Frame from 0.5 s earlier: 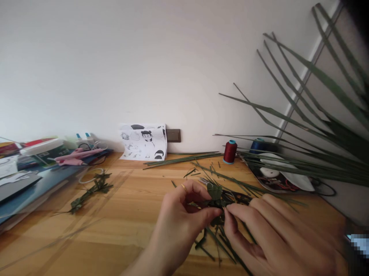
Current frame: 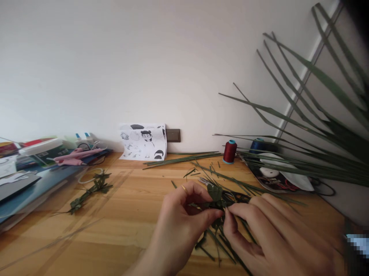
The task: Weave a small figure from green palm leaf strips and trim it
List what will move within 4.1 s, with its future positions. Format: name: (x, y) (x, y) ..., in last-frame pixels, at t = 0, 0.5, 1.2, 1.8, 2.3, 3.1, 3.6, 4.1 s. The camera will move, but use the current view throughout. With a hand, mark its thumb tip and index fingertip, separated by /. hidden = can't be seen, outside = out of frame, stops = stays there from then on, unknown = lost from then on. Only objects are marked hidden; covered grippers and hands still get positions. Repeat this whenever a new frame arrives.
left hand: (222, 213)/(209, 204) (223, 213)/(210, 203) (223, 213)/(209, 206) (224, 212)/(210, 206) (224, 214)/(210, 206) (224, 216)/(210, 208) (222, 212)/(212, 207) (216, 208)/(210, 206)
right hand: (230, 214)/(238, 227) (233, 213)/(238, 228) (236, 216)/(240, 231) (235, 210)/(240, 225) (234, 212)/(241, 227) (233, 212)/(238, 225) (231, 211)/(228, 217) (233, 210)/(230, 219)

